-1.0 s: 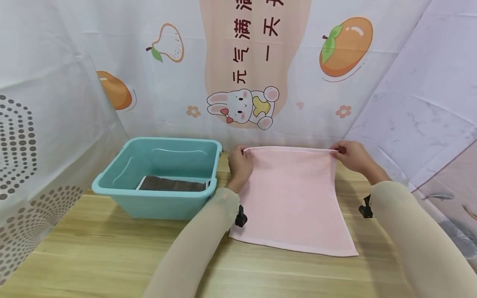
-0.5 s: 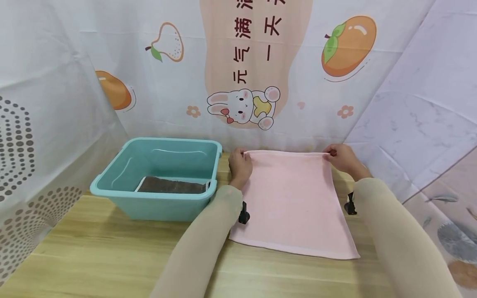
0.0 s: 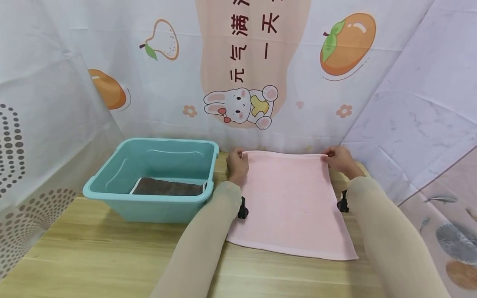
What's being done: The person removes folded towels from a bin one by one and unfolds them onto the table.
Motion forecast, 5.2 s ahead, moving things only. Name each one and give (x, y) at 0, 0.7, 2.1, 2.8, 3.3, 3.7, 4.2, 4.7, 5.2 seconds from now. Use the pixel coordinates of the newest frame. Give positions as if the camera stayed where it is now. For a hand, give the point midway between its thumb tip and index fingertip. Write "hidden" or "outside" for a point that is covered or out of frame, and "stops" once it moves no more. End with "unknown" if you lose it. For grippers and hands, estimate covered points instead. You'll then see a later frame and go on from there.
left hand: (244, 153) (240, 155) (268, 145) (271, 145) (239, 155) (211, 161) (198, 163) (189, 172) (188, 178)
right hand: (323, 158) (319, 159) (320, 150) (282, 152) (249, 163) (228, 173) (216, 173) (204, 173) (205, 174)

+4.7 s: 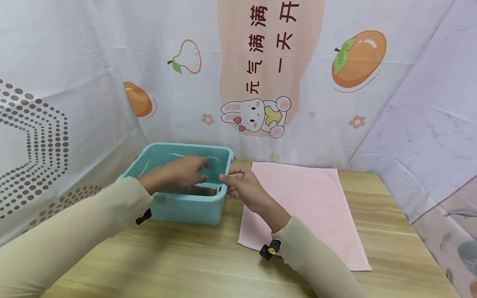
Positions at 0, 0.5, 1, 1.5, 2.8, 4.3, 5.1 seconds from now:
left hand: (206, 174) (205, 180) (203, 181) (203, 181) (199, 193) (193, 188) (188, 183)

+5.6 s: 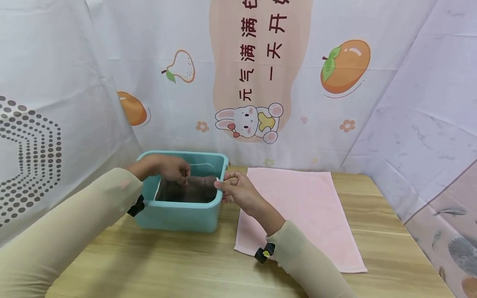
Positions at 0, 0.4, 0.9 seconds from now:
brown towel with green and white striped side: (186, 191) (183, 176) (180, 156)
left hand: (184, 184) (177, 165) (173, 140)

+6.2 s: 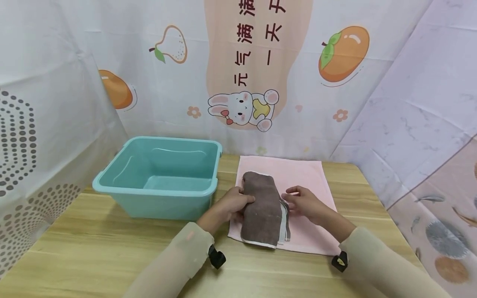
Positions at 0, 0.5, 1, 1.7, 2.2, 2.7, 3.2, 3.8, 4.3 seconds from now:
brown towel with green and white striped side: (264, 209) (264, 208) (259, 216) (260, 215) (265, 214) (288, 211) (326, 216) (353, 225) (356, 227)
left hand: (250, 199) (254, 197) (245, 197) (242, 198) (248, 200) (271, 197) (305, 200) (333, 210) (337, 215)
right hand: (283, 196) (272, 199) (272, 201) (271, 207) (274, 207) (295, 203) (331, 207) (359, 216) (363, 219)

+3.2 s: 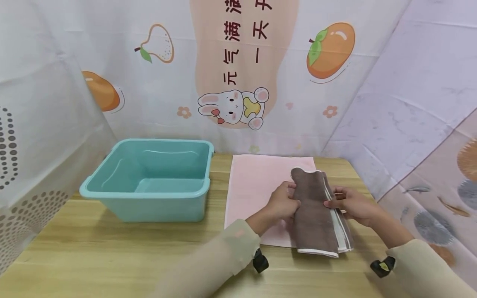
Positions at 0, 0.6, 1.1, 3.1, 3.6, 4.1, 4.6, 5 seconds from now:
brown towel with green and white striped side: (318, 212) (345, 219) (348, 221) (345, 222) (346, 222) (345, 222) (339, 222) (328, 223)
left hand: (298, 197) (325, 205) (329, 210) (373, 258) (365, 248) (346, 237) (314, 245) (298, 243)
right hand: (323, 202) (350, 210) (354, 213) (357, 220) (359, 221) unknown

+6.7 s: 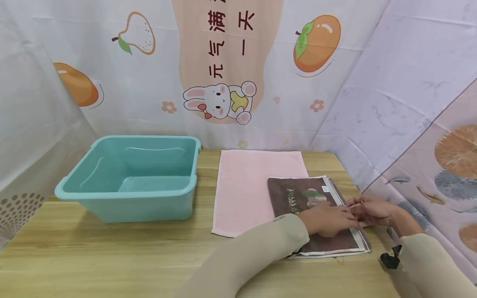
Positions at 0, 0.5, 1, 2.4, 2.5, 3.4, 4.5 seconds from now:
brown towel with green and white striped side: (315, 215) (315, 215) (316, 215) (316, 216) (316, 216) (316, 216) (297, 217)
left hand: (354, 232) (355, 239) (359, 239) (349, 231) (347, 230) (313, 220) (236, 227)

